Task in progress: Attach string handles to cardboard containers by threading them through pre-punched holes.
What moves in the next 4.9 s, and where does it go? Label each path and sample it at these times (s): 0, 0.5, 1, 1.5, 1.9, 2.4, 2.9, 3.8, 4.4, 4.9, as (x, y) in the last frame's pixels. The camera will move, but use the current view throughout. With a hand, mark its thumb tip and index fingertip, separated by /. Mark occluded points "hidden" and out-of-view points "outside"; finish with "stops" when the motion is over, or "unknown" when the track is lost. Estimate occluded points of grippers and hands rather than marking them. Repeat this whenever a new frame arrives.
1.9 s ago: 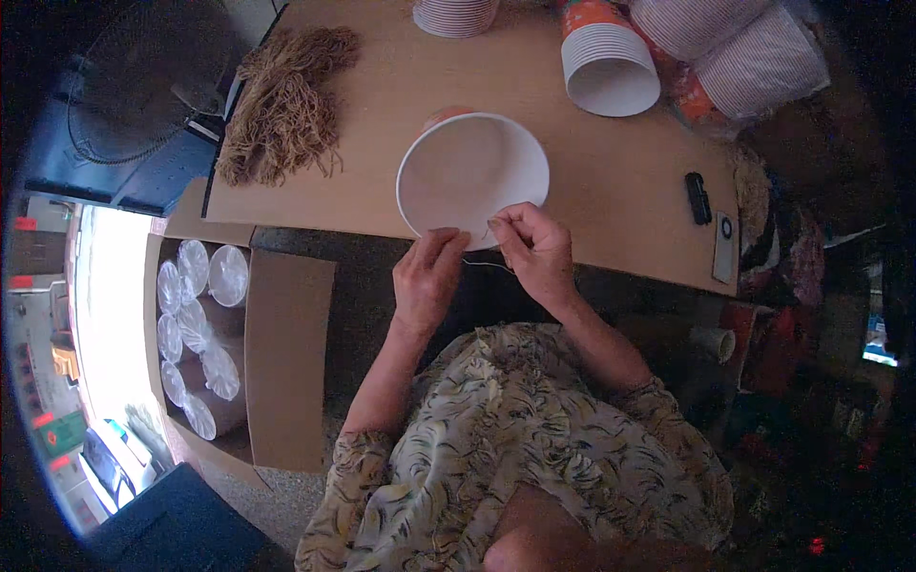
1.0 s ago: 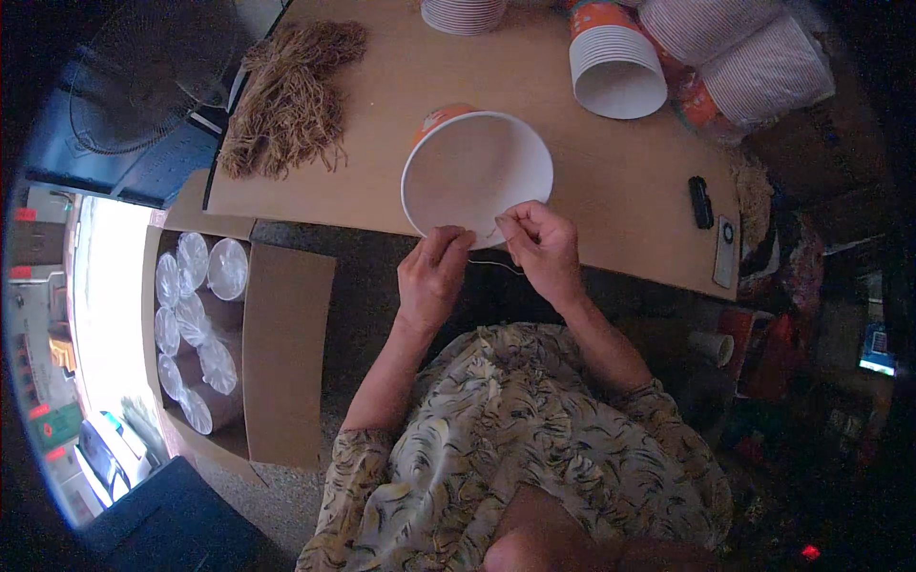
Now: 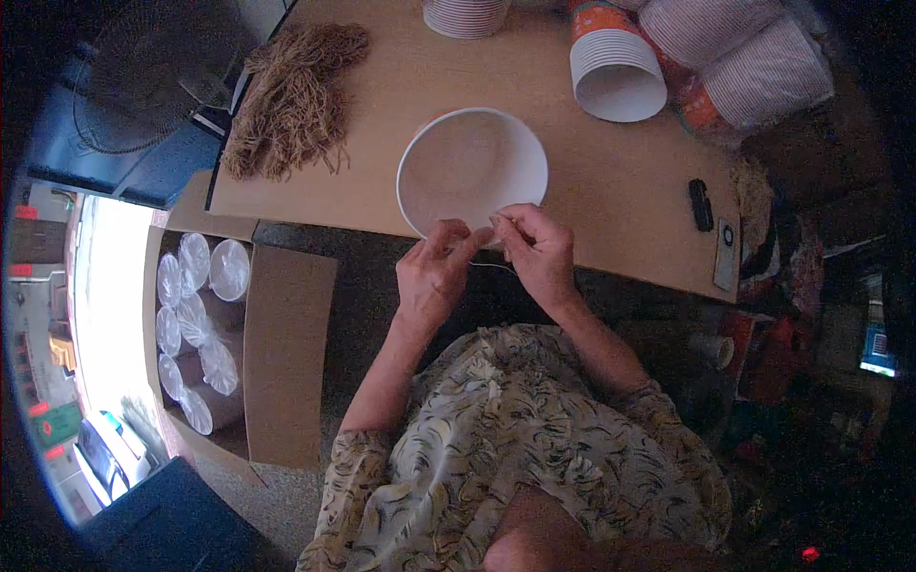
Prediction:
orange and white paper bucket: (471, 173) (455, 154) (487, 187) (499, 194) (497, 196) (497, 200) (500, 203) (407, 114) (426, 109) (426, 108)
piece of jute string: (492, 225) (498, 209) (493, 165) (507, 162) (510, 164) (509, 168) (516, 168) (505, 172) (499, 183) (484, 189)
left hand: (462, 254)/(484, 234) (455, 236)/(480, 216) (463, 191)/(472, 177) (480, 191)/(490, 179) (481, 193)/(489, 181) (483, 189)/(494, 174) (490, 189)/(498, 178) (440, 172)/(439, 145) (486, 193)/(491, 191) (463, 193)/(471, 188)
right hand: (499, 218)/(500, 220) (507, 210)/(503, 184) (508, 181)/(499, 155) (507, 184)/(509, 168) (518, 168)/(525, 165) (513, 185)/(520, 164) (522, 176)/(533, 170) (548, 176)/(532, 179) (508, 186)/(500, 183) (549, 198)/(545, 213)

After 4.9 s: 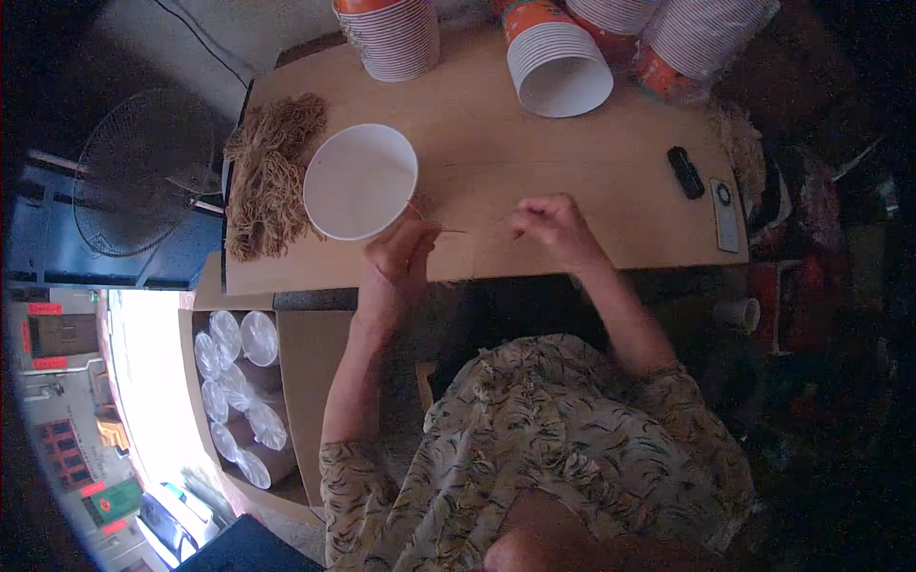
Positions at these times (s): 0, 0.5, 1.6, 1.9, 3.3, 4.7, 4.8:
piece of jute string: (447, 230) (461, 229) (464, 189) (461, 188) (456, 184) (443, 208) (443, 203)
left hand: (429, 238)/(434, 233) (437, 238)/(446, 229) (446, 191)/(444, 209) (438, 190)/(443, 207) (436, 201)/(437, 194) (435, 218)/(431, 212) (427, 217)/(426, 208)
right hand: (516, 218)/(517, 233) (472, 235)/(470, 233) (483, 190)/(479, 191) (480, 182)/(479, 188) (469, 173)/(469, 172) (448, 194)/(452, 206) (456, 178)/(454, 187)

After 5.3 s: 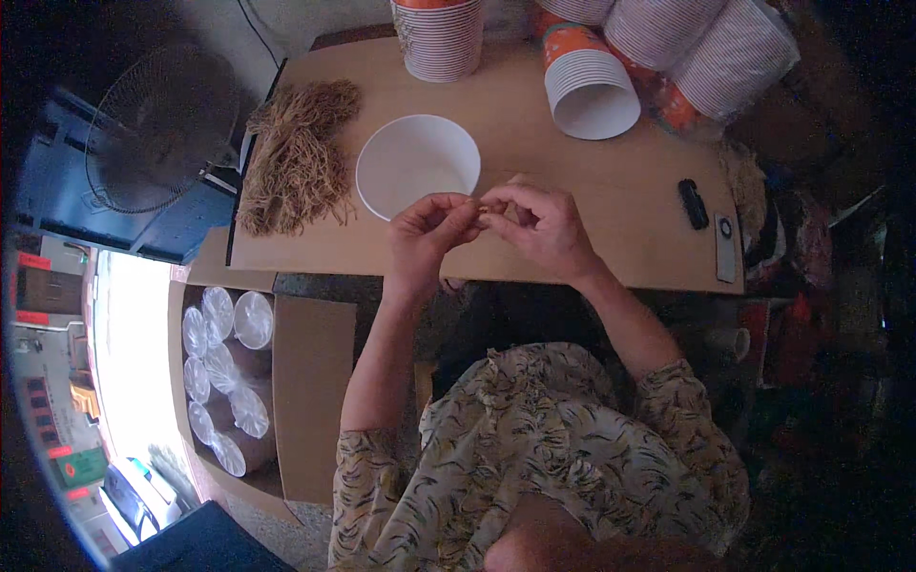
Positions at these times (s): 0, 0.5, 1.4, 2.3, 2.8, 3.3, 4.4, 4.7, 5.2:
piece of jute string: (481, 209) (484, 208) (491, 213) (490, 216) (487, 217) (495, 212) (505, 207) (519, 232) (527, 226)
left hand: (464, 206)/(468, 199) (471, 210)/(475, 204) (486, 220)/(487, 218) (478, 222)/(478, 216) (482, 222)/(480, 220) (483, 215)/(486, 215) (501, 222)/(503, 210) (497, 244)/(500, 233) (462, 228)/(463, 207)
right hand: (492, 221)/(490, 203) (496, 214)/(496, 211) (495, 198)/(491, 204) (501, 211)/(498, 219) (494, 216)/(489, 212) (508, 206)/(501, 206) (510, 202)/(509, 203) (534, 231)/(546, 234) (601, 242)/(599, 243)

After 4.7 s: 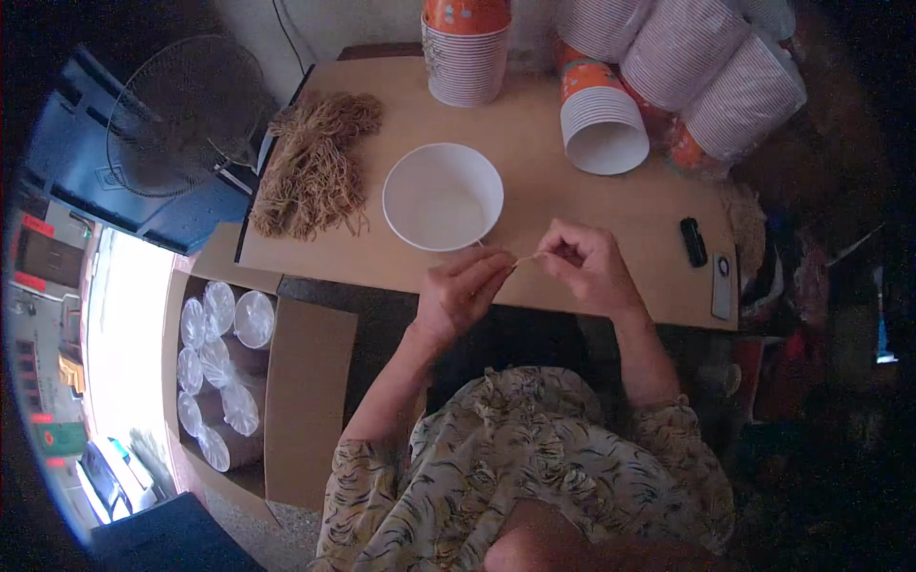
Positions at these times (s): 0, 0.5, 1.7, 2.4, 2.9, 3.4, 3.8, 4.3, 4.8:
orange and white paper bucket: (442, 197) (440, 194) (422, 198) (422, 198) (422, 198) (422, 198) (409, 203) (442, 235) (447, 232)
piece of jute string: (525, 259) (533, 253) (519, 197) (501, 274) (491, 295) (517, 192) (440, 225) (470, 265) (481, 265)
left hand: (503, 268)/(507, 258) (471, 251)/(473, 231) (519, 271)/(524, 270) (499, 277)/(501, 283) (482, 292)/(481, 295) (395, 261)/(394, 252) (401, 274)/(407, 260) (435, 305)/(436, 290) (437, 305)/(442, 287)
right hand: (540, 259)/(550, 262) (601, 272)/(599, 274) (557, 221)/(544, 212) (534, 252)/(526, 232) (502, 298)/(503, 291) (543, 202)/(540, 198) (444, 222)/(447, 217) (475, 265)/(482, 265) (486, 260)/(495, 262)

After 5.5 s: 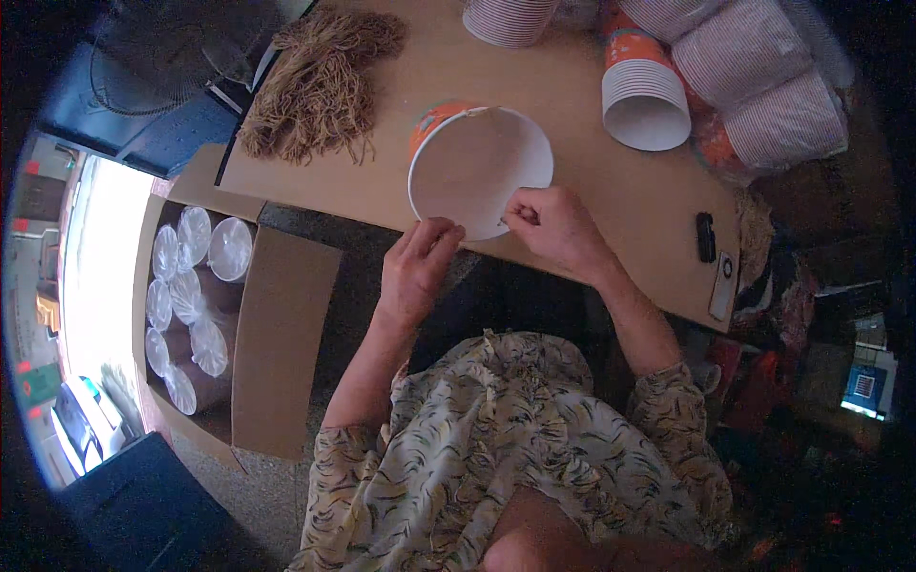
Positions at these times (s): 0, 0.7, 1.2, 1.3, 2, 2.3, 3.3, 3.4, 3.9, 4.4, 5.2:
orange and white paper bucket: (479, 170) (478, 134) (488, 137) (492, 136) (518, 134) (513, 131) (531, 131) stops
piece of jute string: (504, 216) (496, 181) (499, 199) (499, 196) (502, 194) (514, 198) (549, 177) (550, 171) (546, 168) (540, 178) (529, 174)
left hand: (447, 253)/(459, 231) (479, 205)/(486, 166) (491, 205)/(498, 169) (491, 203)/(496, 169) (507, 198)/(512, 180) (502, 192)/(500, 187) (534, 168)/(534, 162) (538, 170)/(536, 166) (529, 174)/(535, 162) (525, 179)/(532, 192) (512, 192)/(514, 185)
right hand: (510, 214)/(517, 215) (514, 194)/(507, 187) (498, 216)/(512, 206) (489, 209)/(499, 198) (500, 217)/(502, 202) (524, 213)/(524, 204) (569, 191)/(566, 178) (567, 176)/(563, 164) (562, 167)/(563, 174) (559, 172)/(554, 164) (534, 167)/(535, 175)

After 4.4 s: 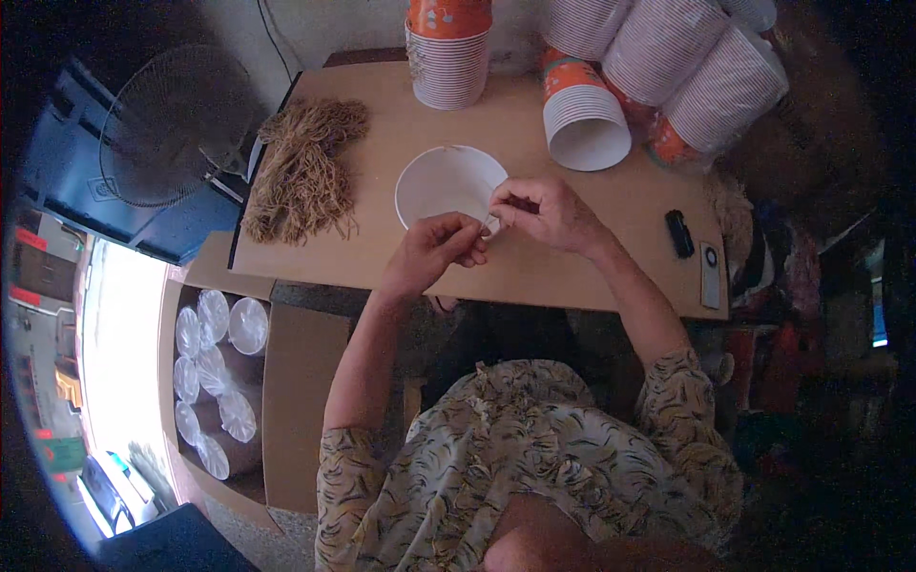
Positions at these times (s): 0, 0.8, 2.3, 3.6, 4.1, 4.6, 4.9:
piece of jute string: (488, 223) (478, 221) (473, 228) (469, 234) (478, 228) stops
left hand: (474, 227)/(485, 236) (468, 240)/(470, 234) (465, 243)/(463, 228) (461, 233)/(462, 237) (469, 230)/(471, 228) stops
right hand: (502, 213)/(498, 208) (478, 215)/(481, 221) (478, 228)/(484, 240) (477, 243)/(479, 231) (487, 237)/(489, 231) (483, 231)/(488, 232) (485, 225)/(487, 233)

